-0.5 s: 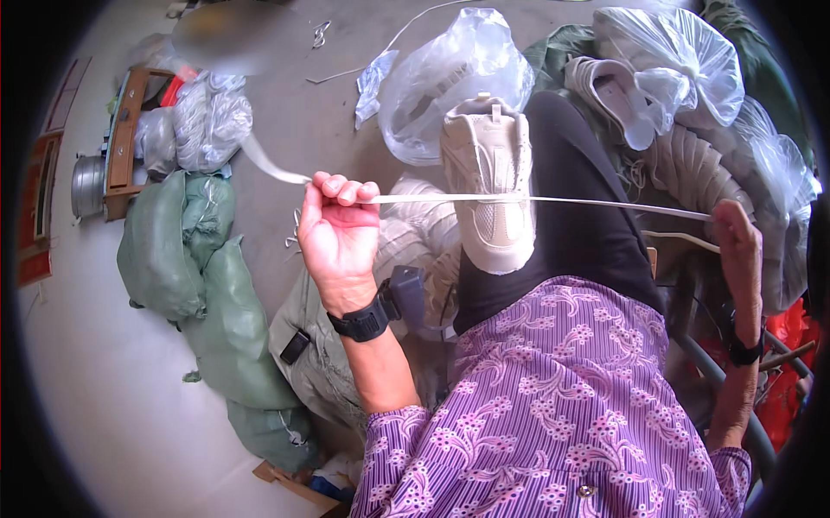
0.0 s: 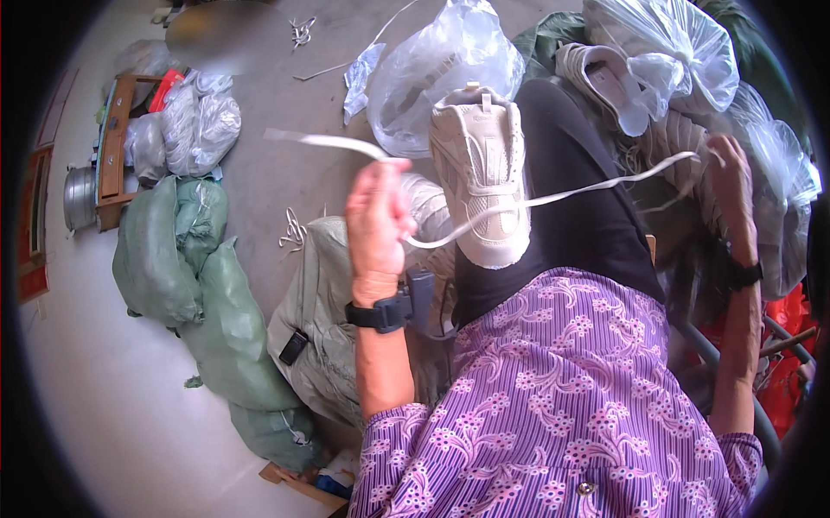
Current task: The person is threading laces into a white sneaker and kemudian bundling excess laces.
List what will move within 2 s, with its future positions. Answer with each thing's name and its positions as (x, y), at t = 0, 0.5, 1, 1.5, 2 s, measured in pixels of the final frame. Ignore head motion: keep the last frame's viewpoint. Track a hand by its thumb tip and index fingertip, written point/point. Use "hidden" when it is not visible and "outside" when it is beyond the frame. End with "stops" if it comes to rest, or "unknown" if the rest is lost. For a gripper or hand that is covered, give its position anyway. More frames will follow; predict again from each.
left hand: (383, 166)/(405, 165) (467, 207)/(475, 199) (461, 193)/(459, 173) (469, 173)/(470, 170) (483, 185)/(478, 182)
right hand: (716, 150)/(713, 139) (509, 214)/(490, 201) (513, 201)/(512, 198) (500, 136)/(491, 109) (533, 165)/(524, 142)

